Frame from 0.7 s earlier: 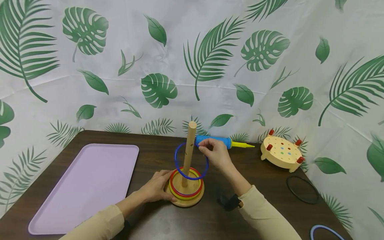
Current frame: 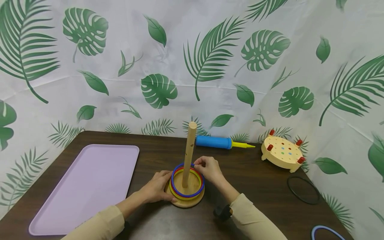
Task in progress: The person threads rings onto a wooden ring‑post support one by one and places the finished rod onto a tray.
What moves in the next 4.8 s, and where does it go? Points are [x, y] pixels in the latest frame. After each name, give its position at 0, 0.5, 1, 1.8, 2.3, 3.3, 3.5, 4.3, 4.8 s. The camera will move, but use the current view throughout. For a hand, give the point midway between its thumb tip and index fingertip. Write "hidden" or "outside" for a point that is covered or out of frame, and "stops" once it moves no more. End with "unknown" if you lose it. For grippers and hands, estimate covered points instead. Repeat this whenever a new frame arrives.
right hand: [197, 165] [196, 167] [197, 169] [206, 168] [234, 171] [307, 197] [317, 205] unknown

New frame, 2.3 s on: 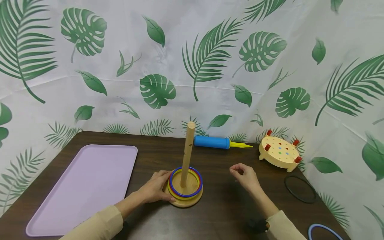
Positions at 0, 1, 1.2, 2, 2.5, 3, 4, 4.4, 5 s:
light blue ring: [325, 233] [325, 233] [325, 233] hidden hidden hidden [267, 187] [251, 170] [223, 151]
right hand: [232, 170] [304, 196] [314, 204] unknown

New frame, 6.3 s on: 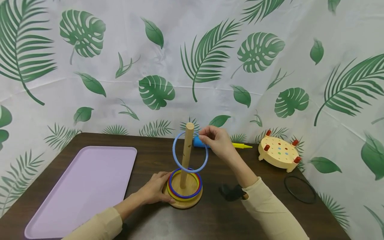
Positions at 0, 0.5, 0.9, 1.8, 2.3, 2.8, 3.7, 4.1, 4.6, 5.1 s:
light blue ring: [190, 151] [188, 174] [186, 180] stops
right hand: [201, 137] [197, 160] [195, 165] [195, 169] [197, 168] [213, 165] [263, 171] [287, 177] [312, 184] [318, 191]

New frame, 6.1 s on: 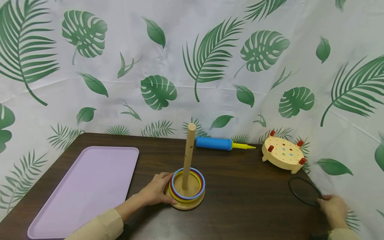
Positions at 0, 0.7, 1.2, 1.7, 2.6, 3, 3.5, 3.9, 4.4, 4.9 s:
black ring: [305, 191] [305, 196] [304, 199] [296, 194] [252, 148] [225, 133] [198, 135] [194, 149] [190, 179] [189, 182]

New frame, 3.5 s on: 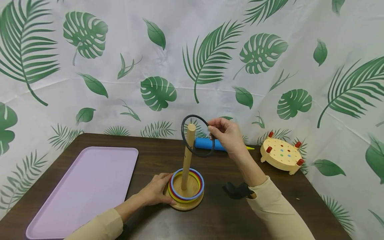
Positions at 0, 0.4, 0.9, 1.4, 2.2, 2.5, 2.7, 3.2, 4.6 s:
black ring: [198, 135] [193, 149] [189, 179] [188, 182] stops
left hand: [177, 188] [177, 187] [177, 187] [177, 187] [178, 187] [177, 187] [177, 187] [178, 187] [138, 170]
right hand: [210, 126] [205, 139] [200, 165] [199, 168] [199, 169] [198, 169] [198, 169] [200, 168] [184, 167]

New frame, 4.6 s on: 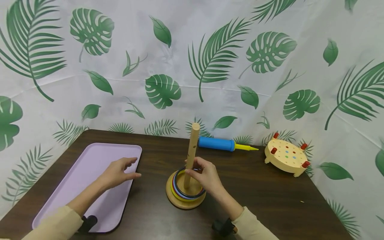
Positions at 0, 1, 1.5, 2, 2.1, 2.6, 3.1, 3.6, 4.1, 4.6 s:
dark blue ring: [190, 184] [201, 184] [207, 184] [209, 181] [210, 181] [212, 179] [210, 181] [208, 184] stops
light blue ring: [190, 183] [202, 183] [208, 182] [211, 180] [211, 180] [212, 178] [211, 180] [209, 183] stops
black ring: [191, 182] [203, 182] [209, 181] [212, 179] [212, 179] [213, 177] [212, 179] [210, 182] stops
wooden ring post with red and yellow rings: [188, 173] [203, 171] [209, 170] [213, 167] [213, 167] [214, 165] [212, 167] [209, 171] [207, 173] [206, 173]
lilac plastic tray: [94, 185] [94, 185] [111, 188] [125, 190] [128, 190] [166, 195] [193, 197] [200, 197] stops
right hand: [187, 166] [203, 163] [210, 162] [213, 160] [213, 160] [214, 158] [212, 160] [209, 163] [207, 166] [206, 167]

